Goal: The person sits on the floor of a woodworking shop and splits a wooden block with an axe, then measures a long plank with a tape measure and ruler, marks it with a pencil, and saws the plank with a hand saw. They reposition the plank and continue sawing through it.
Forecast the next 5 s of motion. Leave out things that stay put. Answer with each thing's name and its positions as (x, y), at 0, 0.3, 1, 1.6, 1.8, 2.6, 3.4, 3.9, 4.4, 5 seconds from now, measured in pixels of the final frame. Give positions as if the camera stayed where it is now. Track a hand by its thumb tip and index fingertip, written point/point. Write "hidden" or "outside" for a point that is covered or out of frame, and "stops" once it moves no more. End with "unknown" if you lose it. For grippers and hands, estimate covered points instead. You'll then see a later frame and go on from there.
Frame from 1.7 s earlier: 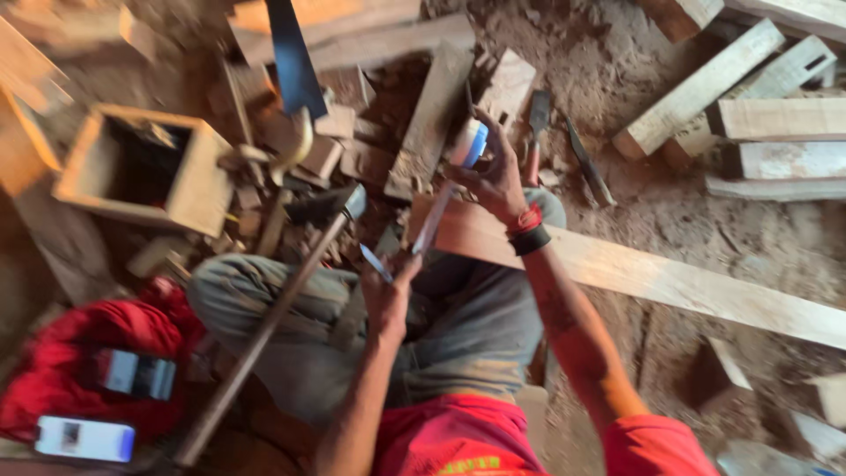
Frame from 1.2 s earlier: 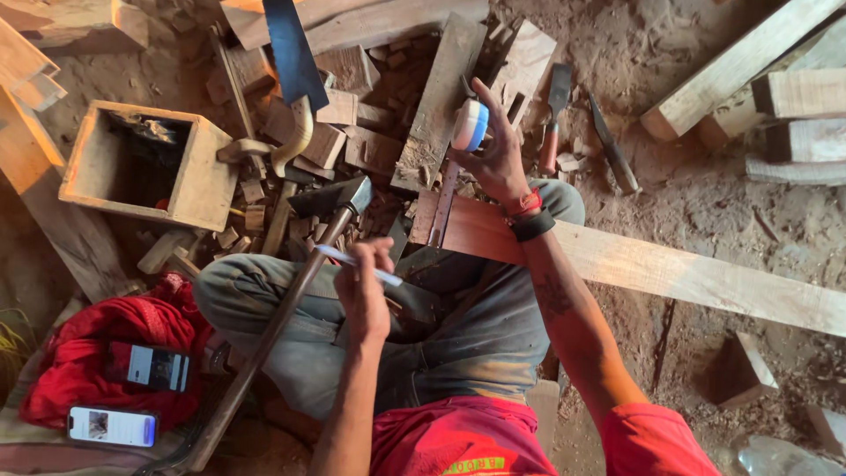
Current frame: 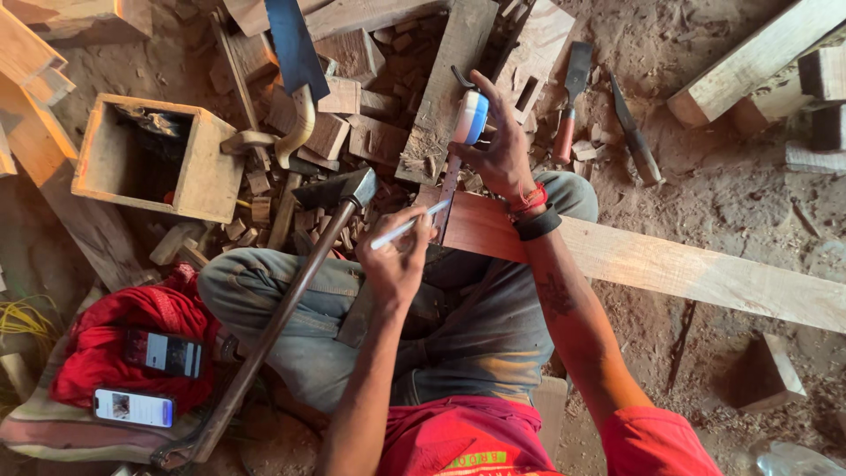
blue and white tape measure: (469, 118) (468, 121) (469, 122) (474, 125) (419, 220) (426, 269) stops
white pen: (408, 225) (404, 234) (414, 240) (382, 248) (331, 233) hidden hidden hidden hidden hidden
long tapered wooden plank: (638, 262) (638, 262) (638, 262) (638, 262) (638, 262) (689, 271) (730, 192) (732, 194) (728, 191) (717, 193)
hand saw with cream handle: (296, 61) (296, 61) (296, 61) (296, 61) (296, 61) (289, 36) (463, 121) (516, 73) (476, 163) (472, 173)
left hand: (422, 218)/(423, 209) (419, 225)/(414, 218) (426, 229)/(421, 220) (394, 231)/(387, 224) (350, 220)/(349, 231) (351, 129)/(309, 81) (444, 233)/(434, 198) (492, 165)/(483, 149) (437, 277)/(433, 248) (436, 268)/(437, 236)
right hand: (452, 148)/(477, 72) (452, 152)/(475, 78) (450, 151)/(474, 77) (446, 156)/(474, 78) (423, 252)/(419, 186) (492, 228)/(497, 174) (529, 108)/(554, 53) (530, 107)/(530, 71) (529, 113)/(531, 83) (505, 120)/(547, 87)

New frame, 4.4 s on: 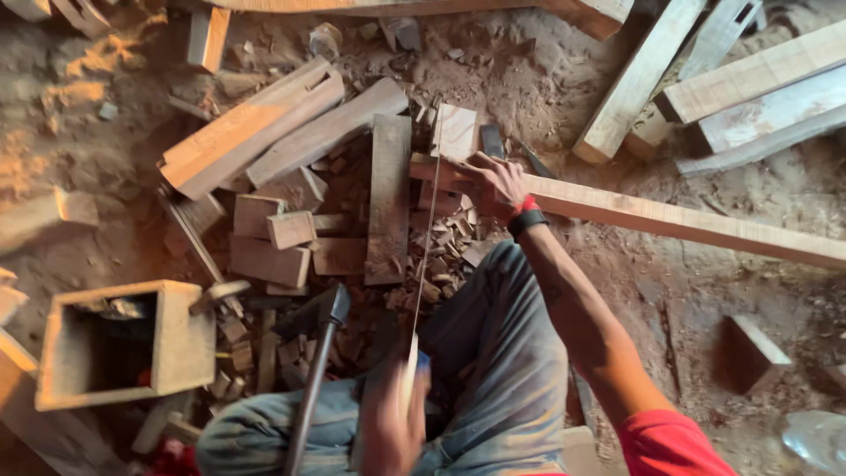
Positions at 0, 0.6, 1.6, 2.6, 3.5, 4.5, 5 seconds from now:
long tapered wooden plank: (634, 213) (629, 213) (629, 210) (627, 201) (637, 244) (607, 248) (601, 255)
hand saw with cream handle: (424, 264) (423, 270) (422, 250) (329, 335) (320, 322) (329, 306) (321, 192)
left hand: (425, 361)/(412, 334) (421, 351)/(412, 320) (422, 334)/(419, 310) (378, 393)/(363, 369) (365, 433)/(335, 412) (367, 439)/(338, 415) (326, 293)/(335, 267)
right hand: (457, 187)/(451, 163) (440, 196)/(465, 160) (444, 195)/(470, 173) (451, 175)/(480, 151) (449, 220)/(469, 209) (457, 229)/(473, 229) (524, 186)/(536, 178)

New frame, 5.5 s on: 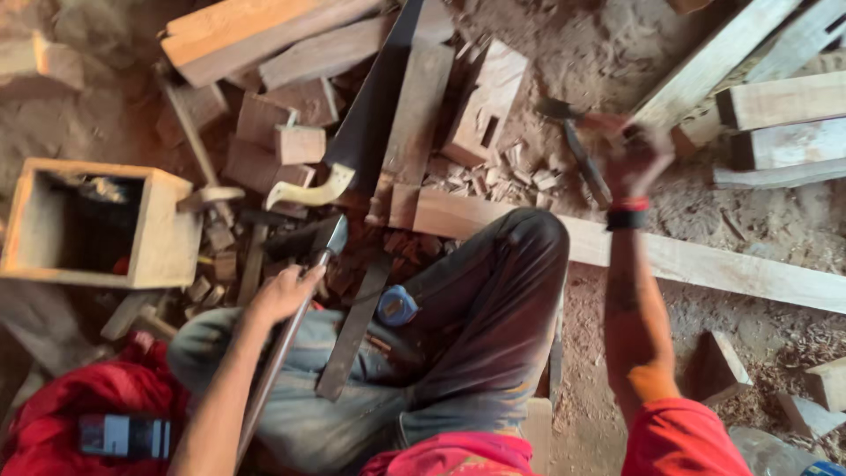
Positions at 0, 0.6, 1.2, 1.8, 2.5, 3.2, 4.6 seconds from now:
long tapered wooden plank: (619, 247) (619, 247) (619, 247) (619, 247) (619, 247) (619, 247) (649, 248)
long-handled axe: (287, 331) (298, 326) (300, 330) (302, 327) (298, 255) (169, 267) (321, 323)
red-handled chisel: (592, 119) (448, 145) (445, 144) (424, 135) (415, 152) (538, 147) (547, 135)
left hand: (329, 263)/(308, 269) (339, 257)/(335, 270) (338, 261)/(335, 272) (346, 268)/(331, 269) (347, 183)/(343, 154) (299, 188)/(287, 193) (353, 294)/(343, 302)
right hand: (608, 119)/(621, 126) (426, 145)/(440, 142) (421, 134)/(429, 141) (406, 134)/(413, 135) (387, 157)/(394, 153) (482, 129)/(493, 137) (467, 185)/(467, 170)

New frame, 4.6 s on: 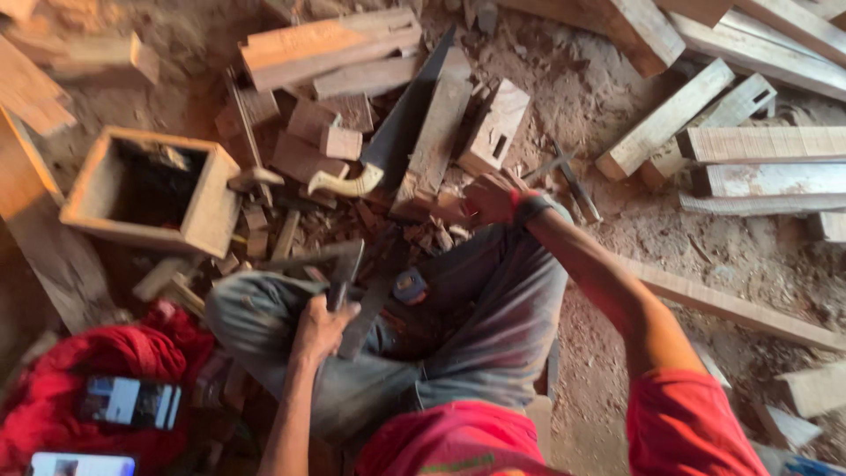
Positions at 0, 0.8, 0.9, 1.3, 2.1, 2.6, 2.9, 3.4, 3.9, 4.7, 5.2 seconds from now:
long tapered wooden plank: (628, 268) (616, 270) (616, 270) (616, 270) (616, 270) (616, 270) (616, 270) (616, 270) (616, 270) (656, 255) (741, 244)
long-handled axe: (328, 324) (322, 334) (321, 335) (341, 270) outside (417, 132) (368, 207) (331, 286) (351, 273) (321, 302) (321, 302)
red-handled chisel: (538, 175) (452, 133) (450, 133) (453, 150) (446, 159) (452, 160) (466, 157) (523, 153) (599, 235) hidden hidden
left hand: (358, 304)/(347, 311) (346, 325)/(332, 331) (343, 329)/(329, 335) (364, 281)/(339, 277) (413, 126)/(392, 89) (410, 177)/(399, 150) (389, 221)/(376, 195) (363, 272)/(345, 272) (363, 260)/(353, 243) (485, 171)/(490, 161) (453, 191)/(440, 150)
right hand: (467, 214)/(468, 201) (430, 98)/(444, 112) (426, 102)/(440, 114) (420, 145)/(438, 149) (416, 159)/(430, 164) (429, 162)/(432, 155) (455, 130)/(456, 132) (489, 146)/(500, 144) (551, 231)/(556, 208) (749, 326)/(732, 294) outside

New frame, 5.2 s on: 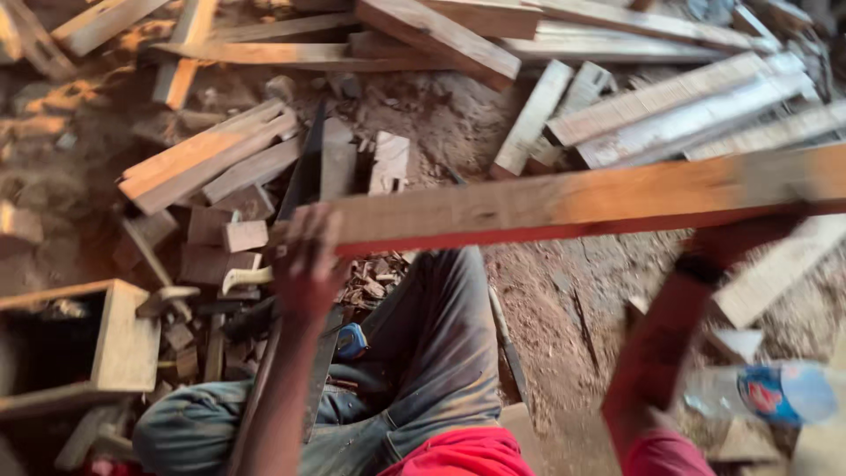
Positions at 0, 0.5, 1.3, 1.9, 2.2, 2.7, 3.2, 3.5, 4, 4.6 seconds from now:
blue and white tape measure: (349, 341) (349, 341) (349, 341) (349, 341) (349, 341) (337, 344) (328, 347) (333, 339) (386, 372) (390, 360)
white pen: hidden hidden hidden hidden (365, 350) (456, 312) (445, 315) (435, 321) (401, 342) hidden
long tapered wooden plank: (582, 204) (706, 92) (454, 251) (476, 237) stops
left hand: (358, 241)/(330, 210) (302, 184)/(316, 164) (312, 308)/(313, 287) (299, 326)/(296, 327) (357, 379)/(356, 362) (335, 354)/(342, 342) (335, 362)/(337, 336) (329, 347)/(333, 329) (368, 344)/(386, 357) (380, 377)/(378, 345)
right hand: (738, 181)/(809, 158) (604, 109)/(653, 11) (500, 289)/(489, 247) (358, 398)/(347, 367) (351, 362)/(338, 358) (452, 307)/(432, 315) (439, 313)/(420, 322) (425, 322)/(409, 329) (386, 362)/(389, 355) (533, 301)/(527, 301)

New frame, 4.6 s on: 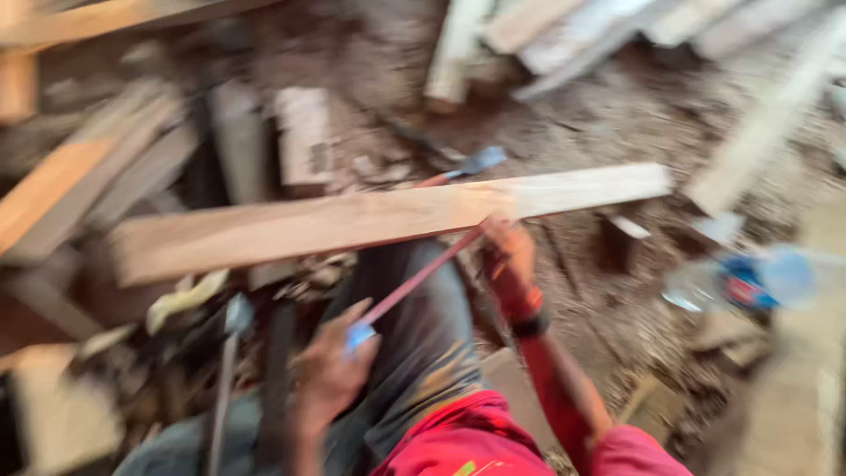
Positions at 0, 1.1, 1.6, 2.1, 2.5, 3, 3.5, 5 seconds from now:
blue and white tape measure: (357, 337) (233, 246) (226, 238) (237, 231) (239, 233) (236, 234) (235, 235) (366, 410)
white pen: hidden hidden (412, 188) (352, 208) (351, 215) (349, 215) (352, 217) (381, 317)
left hand: (358, 347)/(349, 315) (260, 247)/(244, 229) (253, 232)/(248, 231) (267, 228)/(261, 223) (273, 225)/(266, 226) (272, 226)/(264, 229) (270, 224)/(261, 227) (400, 335)/(389, 312)
right hand: (501, 229)/(495, 230) (608, 181)/(587, 179) (419, 163)/(393, 186) (331, 207)/(330, 204) (331, 221)/(327, 217) (330, 221)/(326, 219) (337, 225)/(334, 224) (404, 333)/(413, 321)

